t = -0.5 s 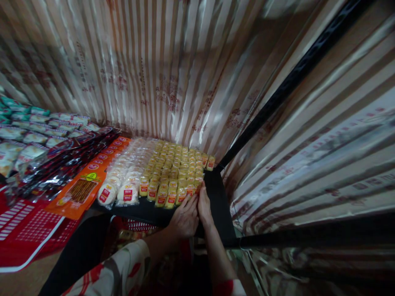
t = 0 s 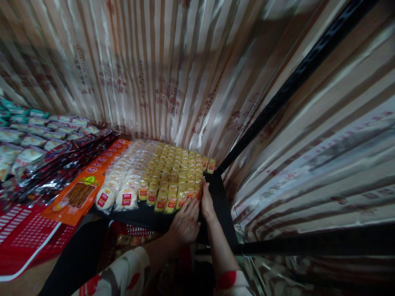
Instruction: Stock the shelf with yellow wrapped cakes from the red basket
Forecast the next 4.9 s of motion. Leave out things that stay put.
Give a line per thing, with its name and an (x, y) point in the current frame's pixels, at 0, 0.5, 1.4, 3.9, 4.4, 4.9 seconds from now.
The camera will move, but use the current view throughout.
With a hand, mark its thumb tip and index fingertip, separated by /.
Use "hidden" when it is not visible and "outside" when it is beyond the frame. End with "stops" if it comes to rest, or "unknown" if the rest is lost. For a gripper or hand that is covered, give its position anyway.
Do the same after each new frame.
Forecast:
yellow wrapped cake: hidden hidden hidden (137, 261) (151, 273) (165, 272)
left hand: (201, 224)/(202, 207) (202, 223)/(201, 206) (202, 223)/(201, 206) (126, 255)/(134, 252) (137, 277)/(151, 262) (148, 277)/(157, 264)
right hand: (208, 183)/(202, 177) (209, 175)/(201, 169) unknown

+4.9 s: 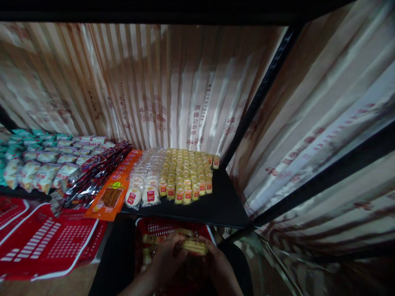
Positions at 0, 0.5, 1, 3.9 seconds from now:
yellow wrapped cake: (194, 247) (200, 240) (205, 221) (213, 166)
left hand: (182, 252)/(187, 243) (191, 240)/(192, 246) (201, 223)/(201, 229) (232, 194)/(233, 186)

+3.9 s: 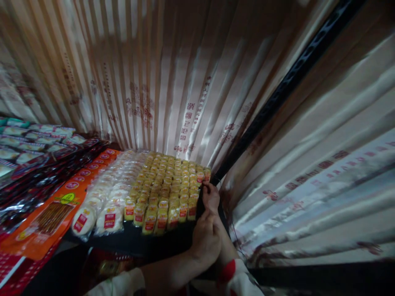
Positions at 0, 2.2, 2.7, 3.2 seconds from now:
yellow wrapped cake: (201, 179) (185, 184) stops
yellow wrapped cake: hidden (118, 286) (112, 295) (107, 293)
left hand: (218, 228)/(221, 215) outside/(122, 285) outside/(118, 282) outside
right hand: (205, 187)/(203, 183) outside/(123, 276) (123, 293)/(120, 287) outside

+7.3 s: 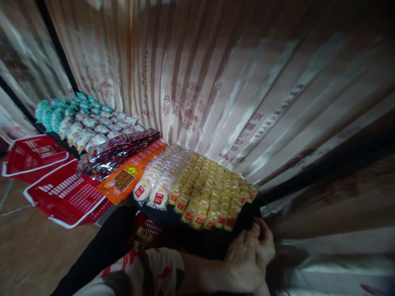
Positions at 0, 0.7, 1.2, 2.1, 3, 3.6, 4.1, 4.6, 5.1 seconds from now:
left hand: (255, 255)/(254, 232) (136, 202)/(141, 189) (135, 203)/(141, 188) (139, 198)/(139, 181) (140, 193)/(138, 178) (139, 195)/(140, 179) (140, 192)/(139, 178) (141, 192)/(140, 179) (141, 194)/(141, 181)
right hand: (254, 224)/(257, 220) (152, 223)/(151, 210) (149, 218)/(148, 203) (148, 215)/(153, 200) (145, 202)/(155, 194) (146, 198)/(156, 191) (146, 197)/(156, 190) stops

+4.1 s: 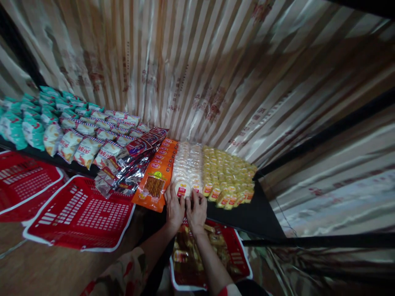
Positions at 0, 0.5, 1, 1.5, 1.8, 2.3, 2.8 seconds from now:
left hand: (181, 195)/(174, 182) (182, 195)/(176, 183) (181, 196)/(176, 184) (179, 197)/(177, 184) (179, 197)/(176, 184) (176, 196)/(176, 184) (178, 170)/(175, 164)

